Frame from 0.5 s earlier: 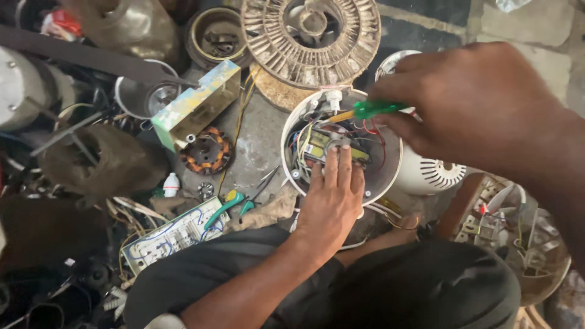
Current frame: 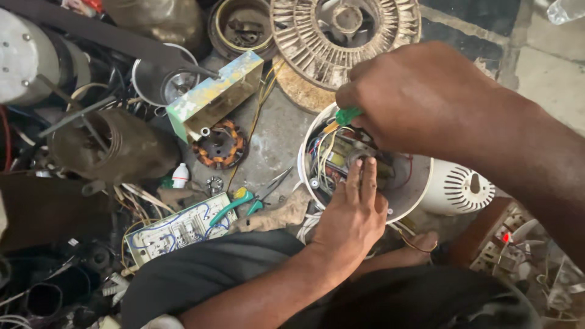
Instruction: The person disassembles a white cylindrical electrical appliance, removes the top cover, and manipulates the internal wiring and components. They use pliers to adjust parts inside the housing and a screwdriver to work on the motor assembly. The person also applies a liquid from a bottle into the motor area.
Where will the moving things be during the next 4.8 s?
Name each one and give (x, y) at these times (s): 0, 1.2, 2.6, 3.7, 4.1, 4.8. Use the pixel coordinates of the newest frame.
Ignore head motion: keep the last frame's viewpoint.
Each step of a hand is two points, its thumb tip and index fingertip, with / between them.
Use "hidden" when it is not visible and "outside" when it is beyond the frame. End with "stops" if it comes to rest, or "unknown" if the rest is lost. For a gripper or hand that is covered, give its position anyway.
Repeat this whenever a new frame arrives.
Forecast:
green-handled screwdriver: (342, 120) (330, 123) (319, 134) (358, 260) (348, 243) (342, 256)
dirty beige rag: (277, 214) (277, 214) (277, 214) (277, 214) (282, 207) (282, 233)
left hand: (373, 210)/(368, 190) (372, 209)/(370, 187) (373, 204)/(369, 182) (281, 151)/(288, 131) (269, 213)/(264, 202) (283, 236)/(282, 230)
right hand: (375, 122)/(363, 110) (381, 119)/(348, 107) (351, 115)/(362, 106) (378, 268)/(379, 253) (360, 256)/(357, 245) (354, 263)/(355, 247)

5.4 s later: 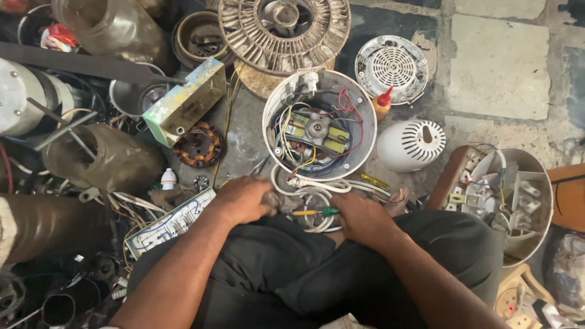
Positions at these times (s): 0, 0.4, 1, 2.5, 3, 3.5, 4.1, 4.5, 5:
green-handled screwdriver: (322, 212) (319, 215) (313, 231) (322, 219) stops
dirty beige rag: (269, 202) (263, 206) (181, 225) (260, 189) (247, 197) (295, 166) (287, 199) (273, 191) (294, 196)
left hand: (269, 207)/(268, 196) (270, 195)/(260, 197) (111, 246)/(143, 247) (325, 188)/(323, 181) (319, 175)/(327, 162) (291, 179)/(290, 164) (302, 166)/(308, 156) (329, 139)/(329, 135) (326, 157)/(328, 144)
right hand: (340, 216)/(335, 206) (335, 224)/(329, 211) (330, 224)/(329, 216) (363, 152)/(380, 117) stops

